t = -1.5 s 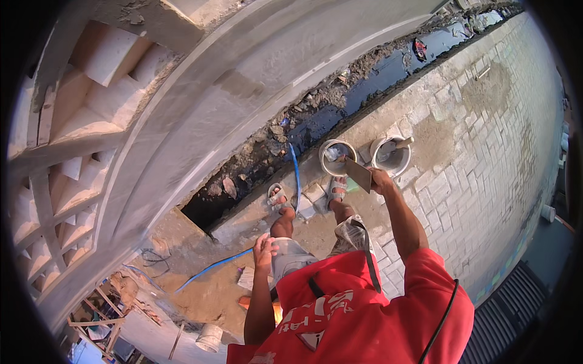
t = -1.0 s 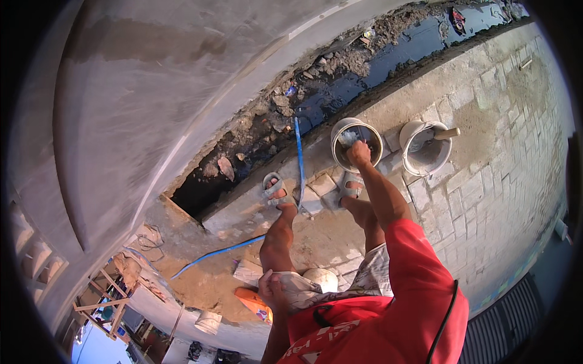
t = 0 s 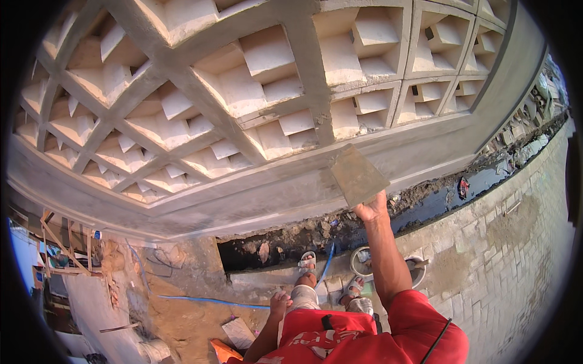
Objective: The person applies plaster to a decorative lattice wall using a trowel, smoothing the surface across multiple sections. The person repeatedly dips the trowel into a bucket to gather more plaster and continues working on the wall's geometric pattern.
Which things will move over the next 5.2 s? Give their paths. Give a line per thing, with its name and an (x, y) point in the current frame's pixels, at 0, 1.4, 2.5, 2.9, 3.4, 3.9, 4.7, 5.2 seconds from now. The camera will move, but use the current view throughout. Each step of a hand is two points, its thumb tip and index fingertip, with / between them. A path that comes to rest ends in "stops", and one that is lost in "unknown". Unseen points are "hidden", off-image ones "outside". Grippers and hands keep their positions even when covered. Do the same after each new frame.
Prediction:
plastering trowel with wooden handle: (359, 175) (348, 115) (283, 152) (297, 143) (339, 156) (338, 112) (306, 143) (331, 163)
left hand: (285, 294)/(285, 292) (253, 274)/(254, 273) (226, 261)/(228, 261) (232, 258)/(233, 258) (238, 263)/(239, 262) (247, 263)/(249, 263) (240, 267)/(242, 267) (237, 261)/(239, 260)
right hand: (370, 173)/(357, 167) (355, 120)/(344, 114) (294, 154)/(309, 141) (306, 144)/(318, 134) (350, 154)/(343, 150) (351, 114)/(338, 108) (314, 143)/(329, 127) (337, 155)/(338, 144)

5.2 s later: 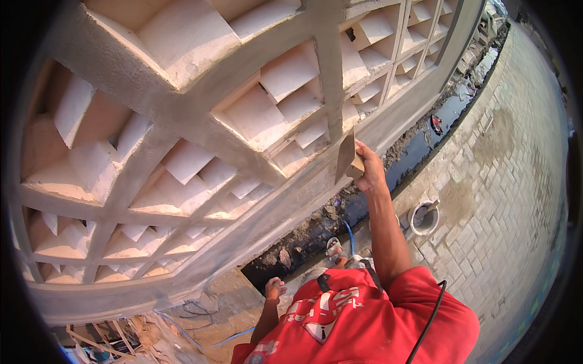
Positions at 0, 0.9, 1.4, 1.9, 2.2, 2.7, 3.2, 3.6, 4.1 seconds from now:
plastering trowel with wooden handle: (348, 157) (343, 151) (332, 151) (317, 135) (326, 139) (326, 137) (308, 142) (358, 157) (351, 140)
right hand: (353, 148)/(346, 136) (352, 146)/(350, 126) (340, 146)/(339, 131) (324, 141)/(327, 122) (332, 142)/(334, 123) (332, 141)/(338, 121) (318, 149)/(324, 128) (368, 149)/(357, 145) (357, 134)/(349, 133)

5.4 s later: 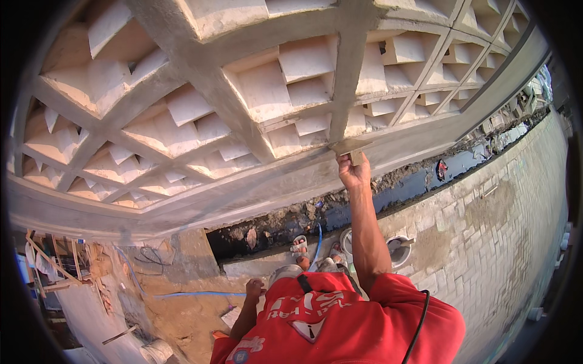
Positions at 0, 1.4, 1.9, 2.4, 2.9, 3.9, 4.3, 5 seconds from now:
plastering trowel with wooden handle: (352, 147) (353, 154) (360, 142) (364, 142) (372, 160) (329, 140) (328, 134) (339, 143)
left hand: (259, 280)/(260, 279) (276, 293)/(277, 292) (280, 286)/(280, 285) (282, 289)/(282, 287) (281, 287)/(280, 285) (266, 282)/(267, 282) (258, 273)/(260, 272) (264, 273)/(265, 272)
right hand: (355, 148)/(348, 143) (361, 148)/(355, 139) (370, 136)/(362, 125) (375, 133)/(366, 123) (380, 155)/(368, 138) (330, 151)/(340, 124) (329, 145)/(339, 120) (338, 152)/(345, 127)

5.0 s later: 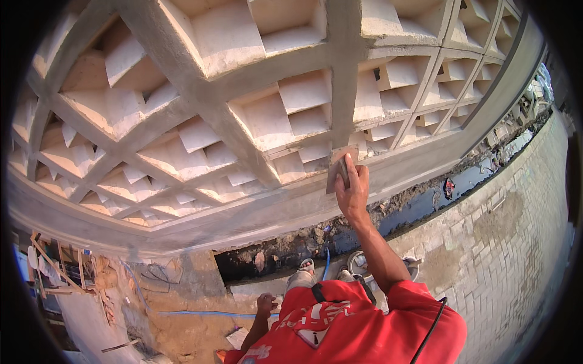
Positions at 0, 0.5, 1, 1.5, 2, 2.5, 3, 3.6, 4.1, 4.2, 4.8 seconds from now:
plastering trowel with wooden handle: (342, 169) (345, 155) (342, 155) (322, 161) (323, 152) (311, 150) (274, 170) (316, 159) (294, 163) (305, 163) (306, 159)
left hand: (270, 295)/(271, 294) (276, 301)/(277, 300) (269, 299)/(271, 299) (241, 291)/(242, 290) (234, 274)/(234, 273) (235, 269)/(235, 268) (238, 275)/(237, 274) (237, 281)/(237, 279) (236, 277)/(236, 276) stops
right hand: (341, 177)/(347, 153) (341, 166)/(347, 141) (343, 164)/(361, 142) (326, 163)/(344, 148) (328, 154)/(345, 143) (314, 155)/(333, 140) (282, 175)/(294, 156) (318, 160)/(335, 147) (307, 165)/(322, 151) stops

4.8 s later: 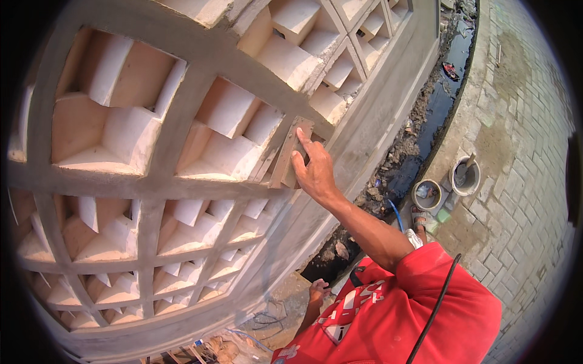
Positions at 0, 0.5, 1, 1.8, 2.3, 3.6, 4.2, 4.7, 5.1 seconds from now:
plastering trowel with wooden handle: (291, 154) (307, 179) (351, 137) (357, 122) (332, 96) (365, 112) (332, 111) (383, 90) (372, 212)
left hand: (322, 281)/(322, 279) (324, 283)/(324, 279) (335, 281)/(335, 278) (347, 272)/(348, 270) (349, 275)/(348, 273) (352, 274)/(351, 272) (351, 285)/(351, 283) (358, 274)/(357, 273) (405, 286)/(406, 287)
right hand: (297, 155)/(301, 131) (315, 169)/(314, 149) (355, 130)/(346, 130) (360, 114)/(349, 118) (337, 96)/(321, 99) (371, 107)/(358, 109) (339, 116)/(328, 115) (392, 87)/(376, 85) (367, 204)/(358, 205)

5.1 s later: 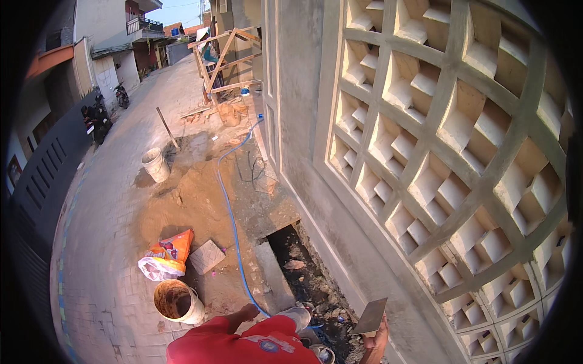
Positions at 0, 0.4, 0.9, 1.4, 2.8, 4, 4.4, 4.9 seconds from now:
plastering trowel with wooden handle: (370, 318) (333, 320) (283, 348) (266, 337) (288, 357) (284, 353) stops
left hand: (257, 314)/(254, 315) (241, 331)/(240, 328) (212, 350)/(212, 350) (206, 357)/(207, 358) outside (211, 356)/(212, 356) (223, 355)/(223, 354) (220, 354)/(221, 355)
right hand: (380, 316)/(380, 309) (344, 316)/(341, 311) (287, 342)/(281, 338) (274, 335)/(265, 334) (296, 356)/(287, 353) (292, 351)/(283, 348) stops

